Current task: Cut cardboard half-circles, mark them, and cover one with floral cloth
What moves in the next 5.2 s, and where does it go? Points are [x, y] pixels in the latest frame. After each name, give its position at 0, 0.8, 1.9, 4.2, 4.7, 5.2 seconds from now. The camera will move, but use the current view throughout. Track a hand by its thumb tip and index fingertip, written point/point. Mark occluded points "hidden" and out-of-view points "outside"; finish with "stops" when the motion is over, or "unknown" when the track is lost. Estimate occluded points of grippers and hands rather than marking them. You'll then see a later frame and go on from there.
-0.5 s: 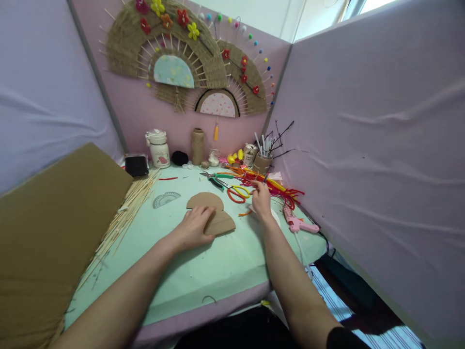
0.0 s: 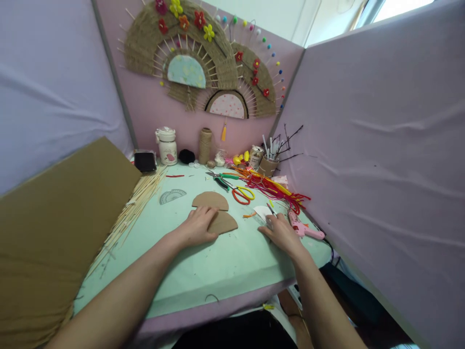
left hand: [216, 233]/[221, 212] [176, 198]/[171, 192] [216, 232]/[209, 210] [218, 236]/[217, 214] [219, 239]/[217, 215] [219, 241]/[217, 218]
right hand: [261, 226]/[266, 220] [227, 174]/[226, 177] [241, 192]/[234, 182] unknown

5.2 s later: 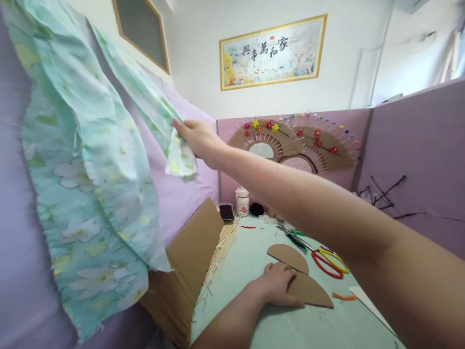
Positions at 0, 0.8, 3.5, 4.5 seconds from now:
small floral cloth piece: [149, 102] [295, 244] [276, 255] [292, 261]
left hand: [310, 312]/[301, 279] [267, 232]/[270, 231] [260, 224]/[268, 227] [278, 232]/[285, 226]
right hand: [162, 112]/[172, 137] [316, 243]/[316, 248] [340, 244]/[335, 241] [310, 241]/[297, 241]

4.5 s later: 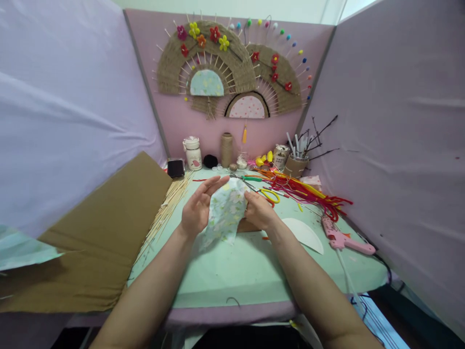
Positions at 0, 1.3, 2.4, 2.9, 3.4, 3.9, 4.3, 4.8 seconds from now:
larger cardboard half-circle: [247, 226] [247, 226] [247, 226] [247, 226] [247, 226] [247, 226] [249, 208] [252, 192]
small floral cloth piece: [225, 211] [233, 227] [240, 225] [238, 226] [239, 223] [197, 217] [210, 213] [227, 236]
left hand: [206, 187]/[220, 178] [212, 199]/[210, 192] [222, 215]/[219, 205] [217, 200]/[214, 201] [230, 203]/[230, 199] [196, 196]/[200, 194] [201, 202]/[213, 196] [218, 217]/[218, 214]
right hand: [244, 189]/[235, 190] [236, 198]/[242, 190] [256, 222]/[255, 217] [251, 212]/[253, 208] [242, 191]/[244, 192] [245, 209]/[250, 205] [236, 221]/[240, 206] [250, 200]/[262, 188]

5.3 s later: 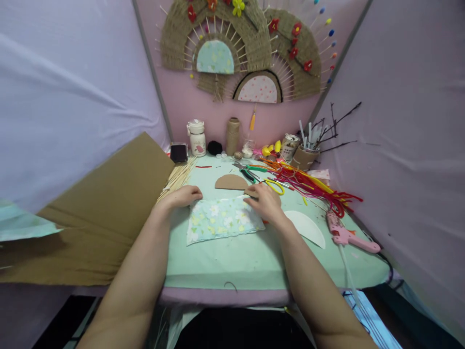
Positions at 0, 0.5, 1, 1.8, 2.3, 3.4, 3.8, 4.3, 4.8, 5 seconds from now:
small floral cloth piece: [225, 219] [221, 218] [219, 212] [219, 211] [220, 211] [215, 204] [215, 209] [215, 211] [211, 211] [210, 210]
short orange pipe cleaner: [274, 227] [274, 227] [274, 227] [274, 227] [274, 227] [274, 227] hidden hidden hidden [244, 222]
left hand: [201, 197]/[201, 199] [193, 199]/[196, 197] [190, 198]/[194, 195] [199, 198]/[202, 194] [199, 201]/[202, 199] [196, 220]/[195, 221] [189, 219]/[189, 224] [194, 225]/[196, 223] [235, 215]/[234, 216] [231, 210]/[233, 217]
right hand: [246, 198]/[249, 191] [240, 209]/[242, 208] [244, 210]/[246, 212] [244, 199]/[238, 198] [259, 189]/[257, 188] [256, 203]/[254, 205] [255, 226]/[256, 223] [277, 225]/[275, 229] [248, 221]/[244, 215] [256, 223]/[256, 226]

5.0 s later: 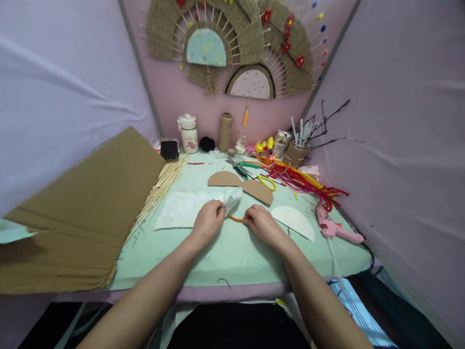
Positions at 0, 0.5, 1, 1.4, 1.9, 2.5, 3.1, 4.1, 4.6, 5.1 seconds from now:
larger cardboard half-circle: [257, 191] [257, 191] [255, 190] [255, 189] [228, 212] [230, 213] stops
small floral cloth piece: [202, 207] [213, 216] [209, 215] stops
short orange pipe cleaner: [237, 219] [306, 206] stops
left hand: [224, 207]/[225, 214] [231, 219]/[235, 212] [232, 236]/[229, 211] [228, 230]/[227, 210] [212, 239]/[212, 223] [208, 231]/[207, 218] [246, 245]/[240, 219] unknown
right hand: [249, 220]/[249, 222] [277, 209]/[275, 199] [255, 206]/[261, 188] [255, 195]/[267, 179] [234, 227]/[237, 199] [239, 220]/[242, 196] [258, 233]/[253, 226] [253, 233]/[253, 218] stops

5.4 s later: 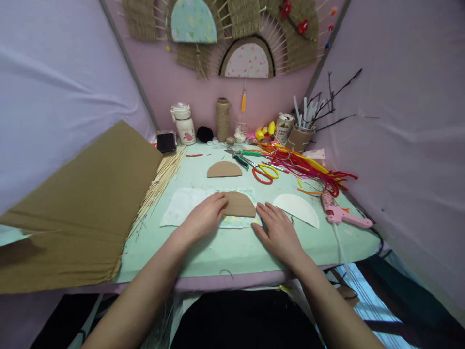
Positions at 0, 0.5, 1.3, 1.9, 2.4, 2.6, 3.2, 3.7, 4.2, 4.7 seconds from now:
left hand: [224, 207]/[230, 201] [210, 192]/[214, 185] [204, 202]/[211, 196] [205, 204]/[206, 192] [205, 204]/[201, 191] [207, 205]/[202, 193] [211, 220]/[211, 198] [221, 229]/[222, 206] [241, 223]/[251, 209] [242, 221]/[251, 208]

